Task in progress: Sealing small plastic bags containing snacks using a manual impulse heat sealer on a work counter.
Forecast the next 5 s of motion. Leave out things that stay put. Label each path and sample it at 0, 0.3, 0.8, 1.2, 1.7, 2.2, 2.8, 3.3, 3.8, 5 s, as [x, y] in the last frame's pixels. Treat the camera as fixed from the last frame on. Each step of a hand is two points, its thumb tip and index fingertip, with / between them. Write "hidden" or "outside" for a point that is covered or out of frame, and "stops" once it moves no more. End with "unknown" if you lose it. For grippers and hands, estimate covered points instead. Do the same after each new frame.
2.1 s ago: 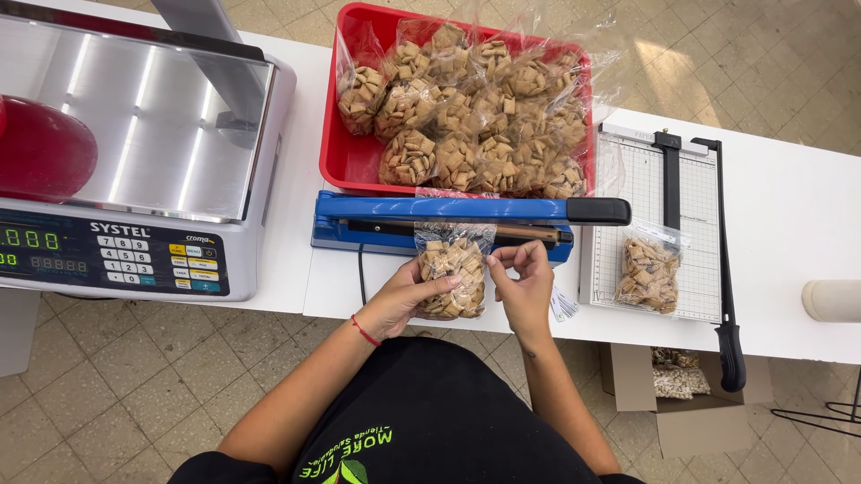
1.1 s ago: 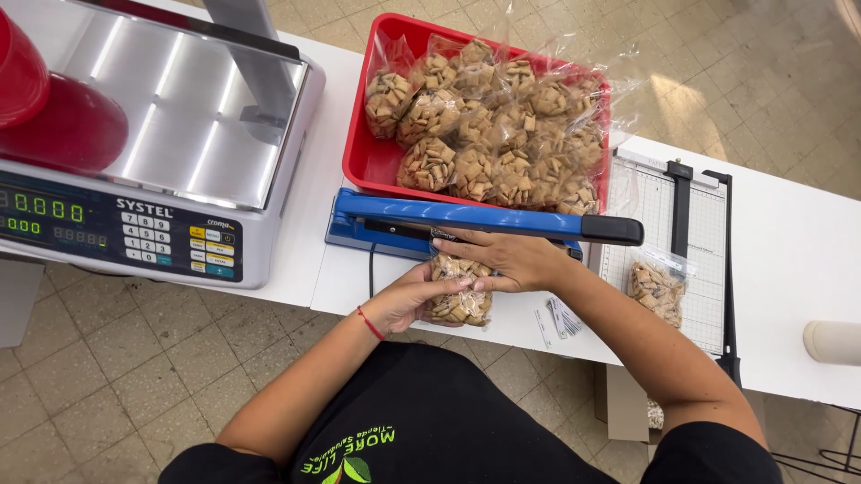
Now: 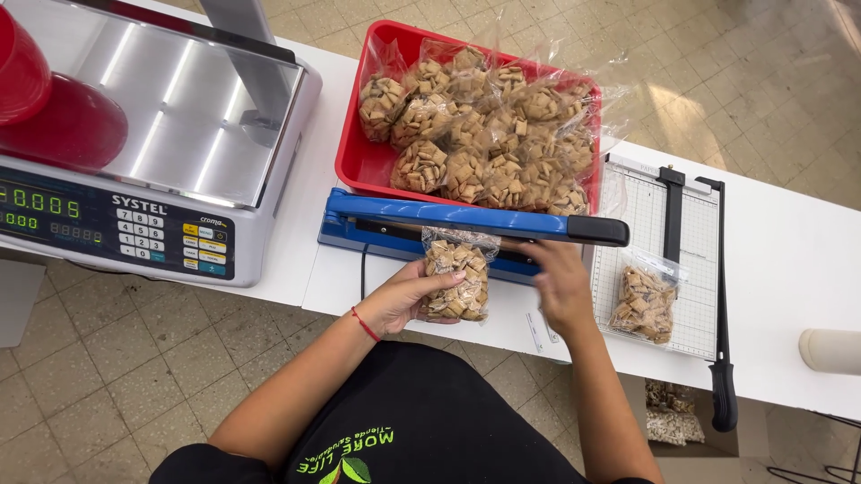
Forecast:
blue heat sealer arm with black handle: [479, 218] [481, 219] [463, 228] [462, 226] [459, 224] [459, 224] [458, 225] [479, 217] stops
right hand: [541, 276]/[521, 247] [675, 257]/[623, 229] [564, 233]/[556, 242] [565, 233]/[555, 240] [562, 234]/[553, 243] [562, 235]/[553, 243] [562, 233]/[556, 242] [547, 272]/[537, 244] [491, 281]/[472, 236] [497, 237]/[509, 232]

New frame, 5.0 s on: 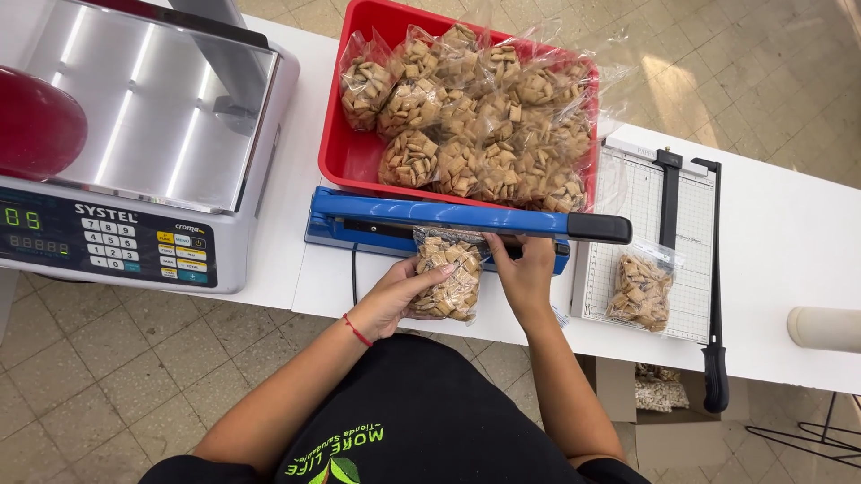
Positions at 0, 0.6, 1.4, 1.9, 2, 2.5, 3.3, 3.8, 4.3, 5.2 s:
clear bag of square snacks: [445, 276] [449, 283] [490, 289] [484, 285] [483, 284] [484, 283] [484, 280] [468, 284] [469, 294] [464, 289]
small white paper label: hidden hidden [536, 323] [560, 330] [561, 315] [556, 319] [532, 336] [485, 268] [479, 280] [477, 276]
left hand: [456, 265]/[451, 266] [449, 278]/[451, 271] [490, 276]/[497, 276] [478, 265]/[483, 267] [477, 265]/[478, 269] [474, 262]/[470, 270] [474, 263]/[475, 263] [465, 273]/[465, 273] [462, 285]/[468, 285] [445, 265]/[454, 270]
right hand: [492, 234]/[504, 228] [501, 237]/[523, 219] [546, 338]/[556, 353] [553, 342]/[563, 339] [560, 331]/[566, 325] [564, 323]/[569, 320] [526, 347]/[540, 351] [515, 280]/[505, 276] [497, 304]/[484, 287] [519, 278]/[538, 290]

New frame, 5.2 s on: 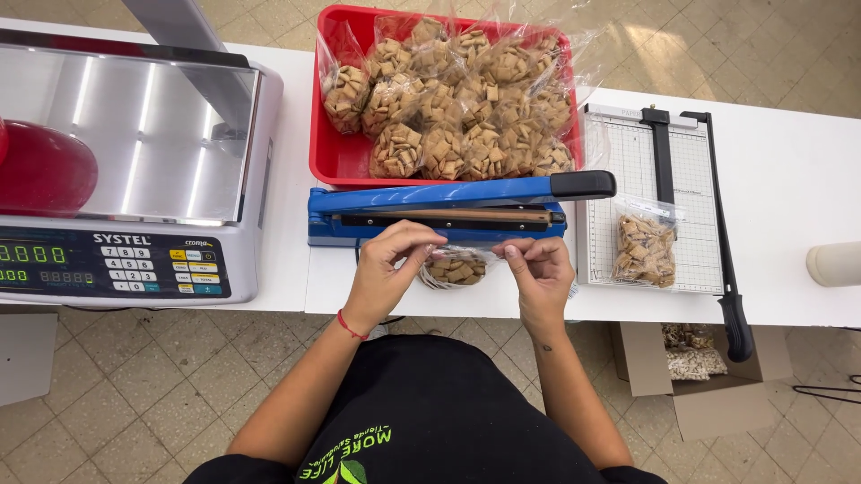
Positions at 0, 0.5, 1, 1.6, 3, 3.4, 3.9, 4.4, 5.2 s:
clear bag of square snacks: [456, 265] [457, 263] [459, 265] [447, 291] [444, 270] stops
blue heat sealer arm with black handle: [463, 192] [463, 192] [463, 192] [463, 192] [439, 206] [438, 204] [440, 204] [438, 204] [459, 195]
small white paper label: [467, 250] [469, 244] [460, 265] [439, 243] [442, 224] stops
left hand: [433, 242]/[442, 246] [437, 252]/[445, 234] [425, 263]/[429, 257] [458, 250]/[454, 259] [437, 214]/[452, 237] [455, 238]/[448, 249] [459, 253]/[445, 251] stops
right hand: [510, 247]/[530, 257] [499, 253]/[502, 235] [499, 264]/[502, 265] [475, 225]/[483, 230] [533, 199]/[531, 193] [532, 207]/[527, 199] [532, 207]/[528, 201] [531, 208]/[528, 201] [589, 245]/[617, 207]

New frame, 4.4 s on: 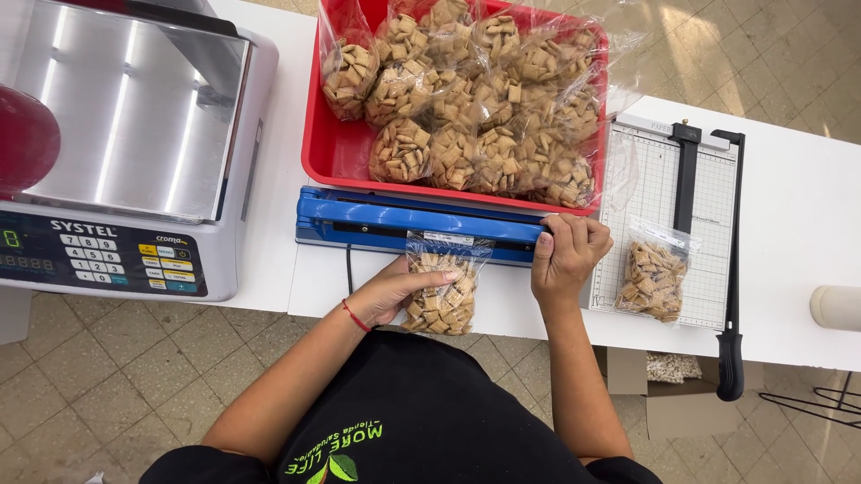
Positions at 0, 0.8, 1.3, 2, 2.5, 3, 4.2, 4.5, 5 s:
clear bag of square snacks: [441, 289] [441, 288] [436, 289] [439, 289] [441, 297] [501, 302] [627, 274] stops
clear bag of square snacks: [400, 151] [400, 151] [400, 151] [400, 151] [400, 151] [400, 151] [400, 151] [415, 148] [413, 131]
blue heat sealer arm with black handle: [444, 221] [475, 216] stops
small white paper label: [449, 238] [448, 236] [429, 237] [446, 239] [450, 245] [516, 254] hidden hidden hidden
left hand: [458, 278]/[446, 266] [456, 279]/[451, 267] [457, 293]/[461, 271] [449, 286]/[455, 272] [451, 299]/[461, 278] [534, 327]/[519, 281] [660, 386]/[689, 304] [454, 172]/[439, 131] [409, 127]/[402, 134]
right hand: [545, 236]/[541, 225] [606, 298]/[644, 262] [447, 295]/[443, 231] [495, 237]/[504, 232] [498, 227]/[497, 228] [505, 341]/[534, 302] [690, 345]/[704, 332] [534, 349]/[537, 334] [511, 338]/[510, 325]

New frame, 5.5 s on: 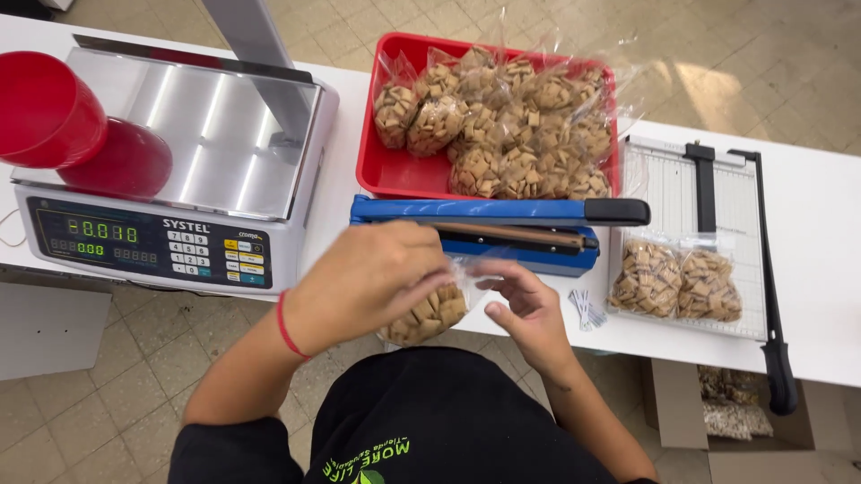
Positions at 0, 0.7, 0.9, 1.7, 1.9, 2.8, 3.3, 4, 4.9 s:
clear bag of square snacks: [428, 309] [451, 299] [465, 298] [473, 282] [475, 281] [485, 287] [492, 287] stops
left hand: [446, 279]/[443, 275] [431, 307]/[434, 302] [432, 306]/[429, 305] [433, 266]/[446, 274] [455, 276]/[449, 257] [447, 270]/[451, 253] [476, 286]/[473, 278] [470, 267]/[480, 269] [464, 268]/[471, 265]
right hand: [479, 302]/[478, 264] [494, 292]/[502, 295] [497, 300]/[504, 305] [518, 274]/[503, 276] [523, 271]/[508, 268] [519, 283]/[516, 282] [533, 281]/[531, 279] [551, 278]/[554, 261] [540, 282]/[531, 267]

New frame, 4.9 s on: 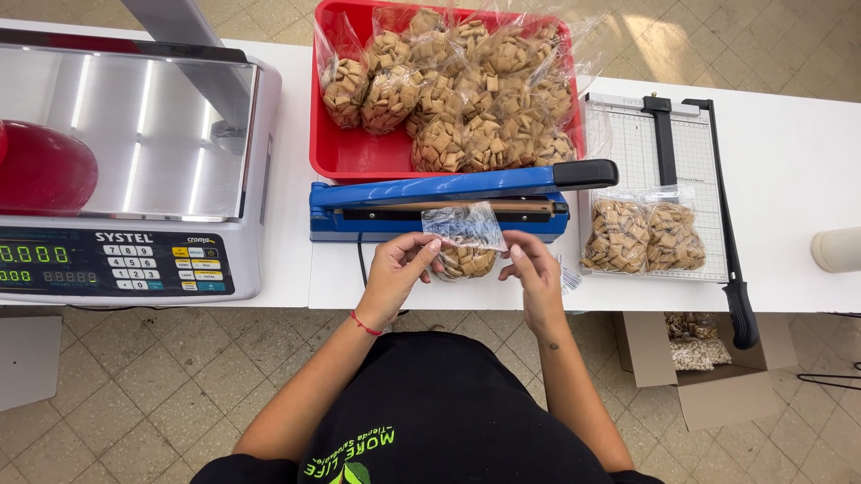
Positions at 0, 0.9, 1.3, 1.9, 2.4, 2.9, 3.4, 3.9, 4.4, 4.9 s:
clear bag of square snacks: [465, 253] [445, 302] [449, 252] [445, 249] [442, 253] [444, 248] [439, 257] [443, 249] stops
blue heat sealer arm with black handle: [464, 184] [464, 184] [464, 184] [464, 184] [464, 184] [464, 184] [464, 184] [464, 184] [445, 198] [443, 197]
left hand: [439, 243]/[445, 238] [419, 316]/[458, 274] [454, 254]/[455, 233] [446, 239]/[455, 239] stops
right hand: [516, 247]/[505, 233] [467, 252]/[468, 252] [484, 192]/[481, 199] [461, 221]/[435, 206] [441, 220]/[404, 204] [528, 243]/[505, 201] [444, 246]/[409, 212] [555, 234]/[510, 203] [545, 195]/[540, 181] [543, 194]/[537, 177]

